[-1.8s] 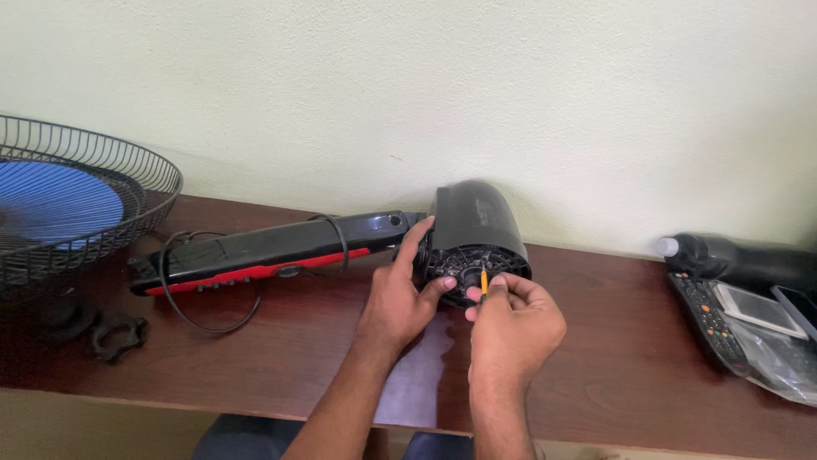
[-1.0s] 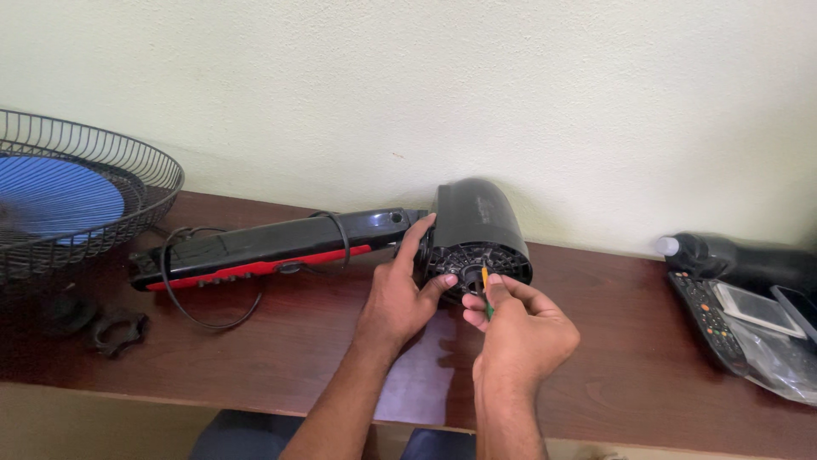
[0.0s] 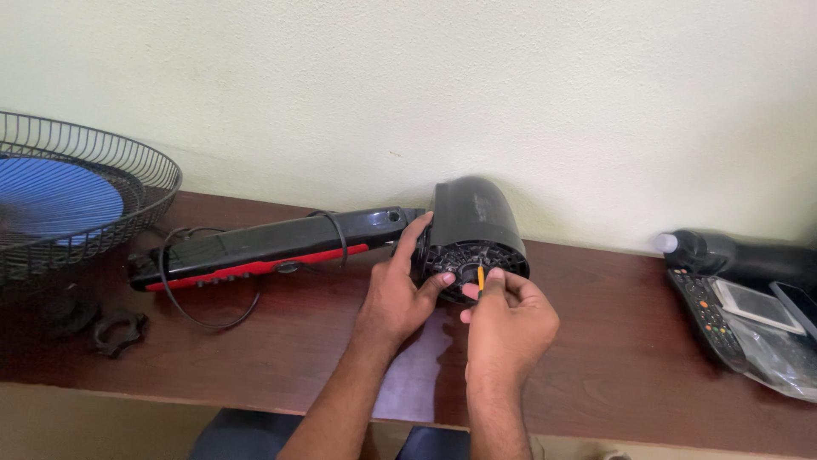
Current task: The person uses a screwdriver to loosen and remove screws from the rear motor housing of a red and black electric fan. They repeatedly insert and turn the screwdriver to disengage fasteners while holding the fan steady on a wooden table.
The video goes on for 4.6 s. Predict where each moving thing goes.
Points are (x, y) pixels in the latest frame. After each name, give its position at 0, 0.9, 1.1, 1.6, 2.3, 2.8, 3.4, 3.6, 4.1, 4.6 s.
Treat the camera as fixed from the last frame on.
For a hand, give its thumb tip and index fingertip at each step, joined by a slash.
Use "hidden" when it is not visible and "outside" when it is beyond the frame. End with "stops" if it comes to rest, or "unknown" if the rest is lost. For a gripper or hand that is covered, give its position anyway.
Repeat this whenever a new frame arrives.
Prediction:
small green and yellow screwdriver: (481, 284) (484, 282) (483, 280) (483, 286) (478, 277) (448, 305) (446, 296) stops
left hand: (450, 276)/(426, 211) (451, 276)/(426, 211) (451, 273)/(425, 206) (451, 274)/(426, 207) (449, 274)/(425, 207) (435, 274)/(424, 209) (436, 273)/(425, 208) (435, 274)/(424, 211) (439, 275)/(426, 208) (431, 274)/(424, 212)
right hand: (494, 271)/(488, 275) (477, 288)/(485, 286) (482, 276)/(490, 276) (495, 268)/(494, 272) (483, 280)/(485, 282) (440, 304)/(451, 297) (444, 300)/(450, 291) (444, 300)/(450, 291) (453, 297)/(444, 303) (443, 299)/(449, 305)

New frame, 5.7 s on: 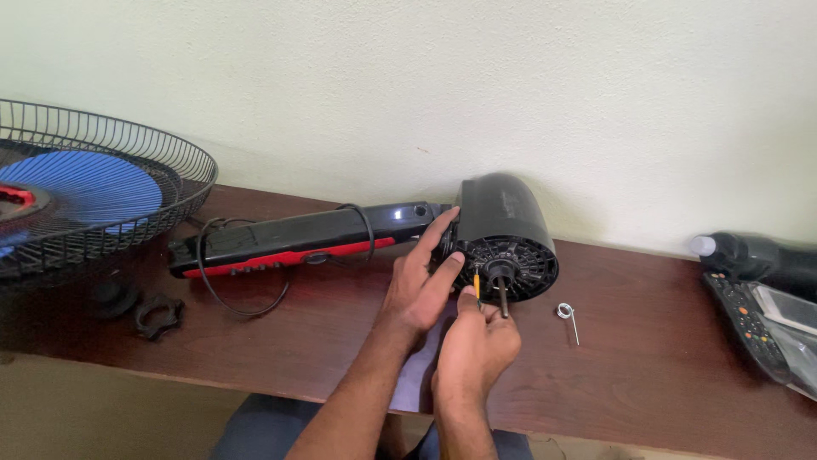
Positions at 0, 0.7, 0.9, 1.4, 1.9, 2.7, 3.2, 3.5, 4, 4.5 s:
small green and yellow screwdriver: (477, 294) (478, 288) (478, 301) (489, 313) stops
left hand: (454, 260)/(453, 212) (456, 248)/(454, 210) (465, 258)/(454, 203) (474, 290)/(446, 201) stops
right hand: (471, 286)/(459, 308) (486, 283)/(477, 295) (478, 300)/(474, 308) (486, 317)/(493, 324) (487, 312)/(494, 322) (495, 310)/(498, 319) (487, 312)/(498, 318) (481, 304)/(500, 318) (502, 312)/(499, 329) (488, 311)/(503, 316)

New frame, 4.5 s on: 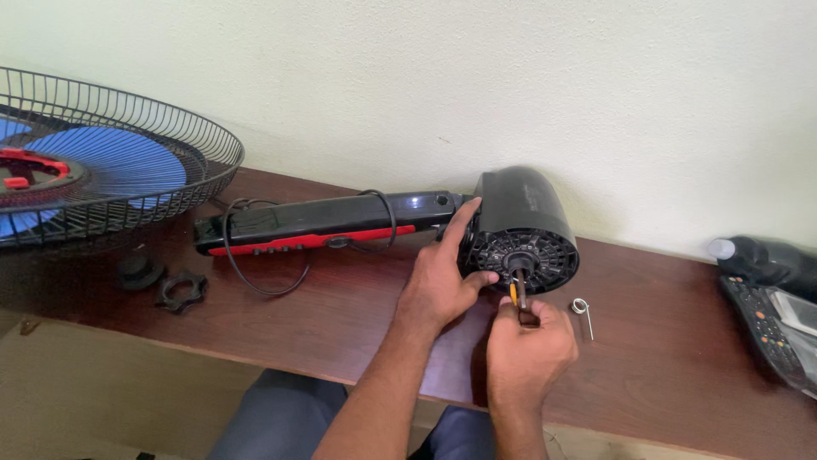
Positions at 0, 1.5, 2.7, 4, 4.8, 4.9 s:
right hand: (511, 302)/(525, 307) (511, 299)/(536, 296) (514, 293)/(538, 286) (513, 299)/(530, 291) (514, 299)/(529, 299) (517, 304)/(535, 297)

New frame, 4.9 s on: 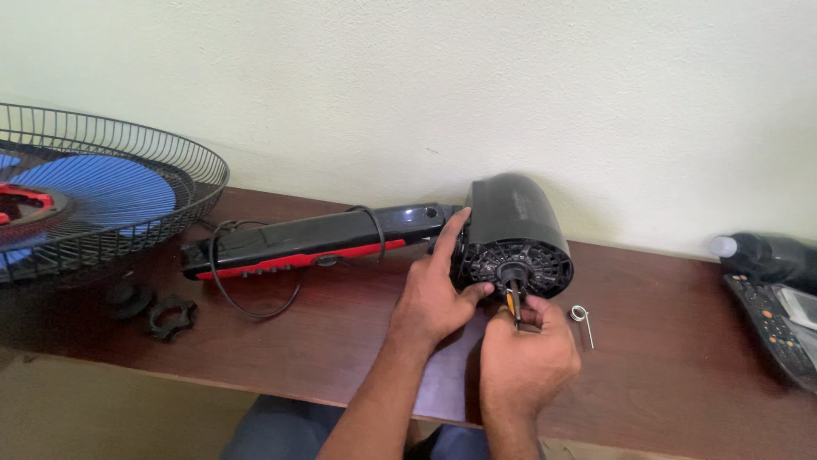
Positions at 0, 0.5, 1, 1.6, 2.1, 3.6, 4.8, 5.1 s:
right hand: (510, 312)/(527, 304) (513, 303)/(531, 299) (508, 309)/(526, 301) (509, 302)/(517, 305) (508, 304)/(521, 299) (498, 305)/(518, 305) (497, 304)/(497, 309) (499, 294)/(496, 302)

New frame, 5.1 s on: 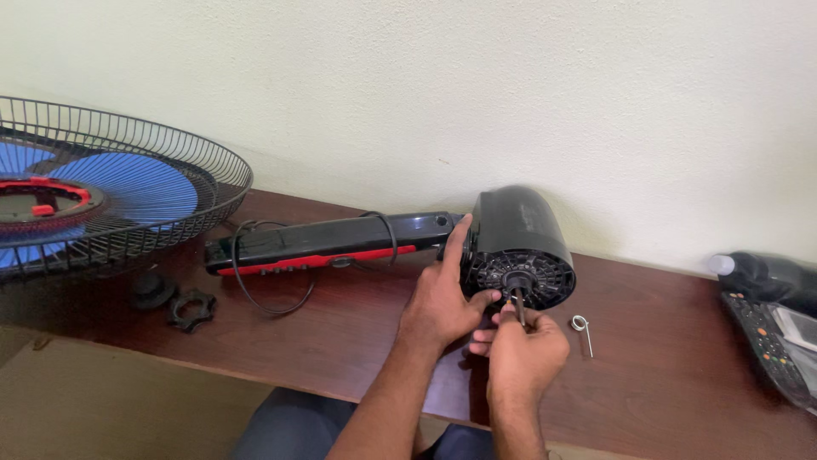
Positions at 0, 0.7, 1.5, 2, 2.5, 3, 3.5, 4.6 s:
small green and yellow screwdriver: (512, 304) (500, 327) (529, 289) (528, 289) (529, 290) (529, 292) (531, 284) (527, 284)
left hand: (497, 299)/(464, 215) (502, 280)/(466, 210) (499, 278)/(463, 210) (500, 279)/(464, 215) (499, 280)/(464, 213) (504, 284)/(465, 213) (501, 303)/(468, 214) (502, 301)/(468, 211)
right hand: (508, 302)/(504, 309) (512, 316)/(493, 318) (531, 295)/(534, 295) (532, 296)/(528, 297) (527, 288)/(534, 293) (537, 285)/(524, 296) (532, 285)/(533, 287) (524, 280)/(537, 284)

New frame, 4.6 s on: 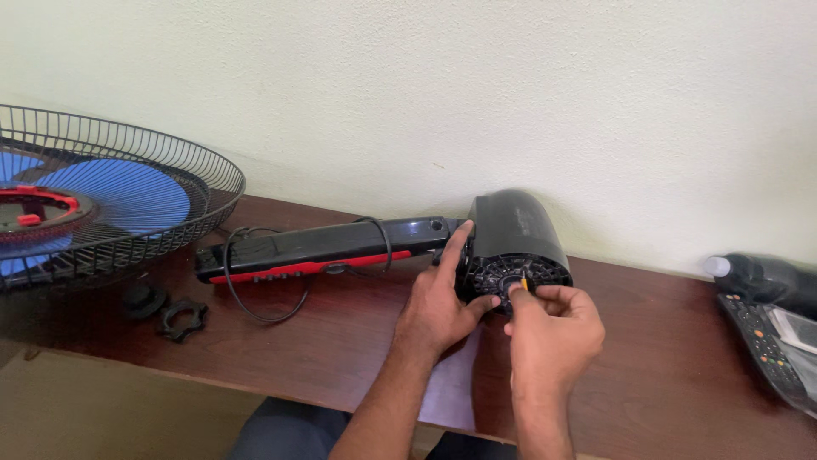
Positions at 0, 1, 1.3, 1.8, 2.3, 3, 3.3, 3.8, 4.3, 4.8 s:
small green and yellow screwdriver: (525, 287) (527, 289) (528, 303) (575, 314) (548, 329) (566, 313) (534, 317) (522, 313) (527, 308) (532, 305)
left hand: (500, 305)/(465, 214) (497, 299)/(466, 218) (491, 295)/(467, 222) (486, 289)/(466, 217) (495, 322)/(468, 219) (494, 314)/(463, 218) stops
right hand: (521, 283)/(535, 288) (527, 294)/(528, 297) (540, 289)/(544, 286) (542, 297)/(546, 303) (575, 274)/(547, 298) (563, 307)/(553, 303) (530, 316)/(538, 310) (521, 315)/(524, 304) (527, 314)/(533, 302) (533, 306)/(538, 301)

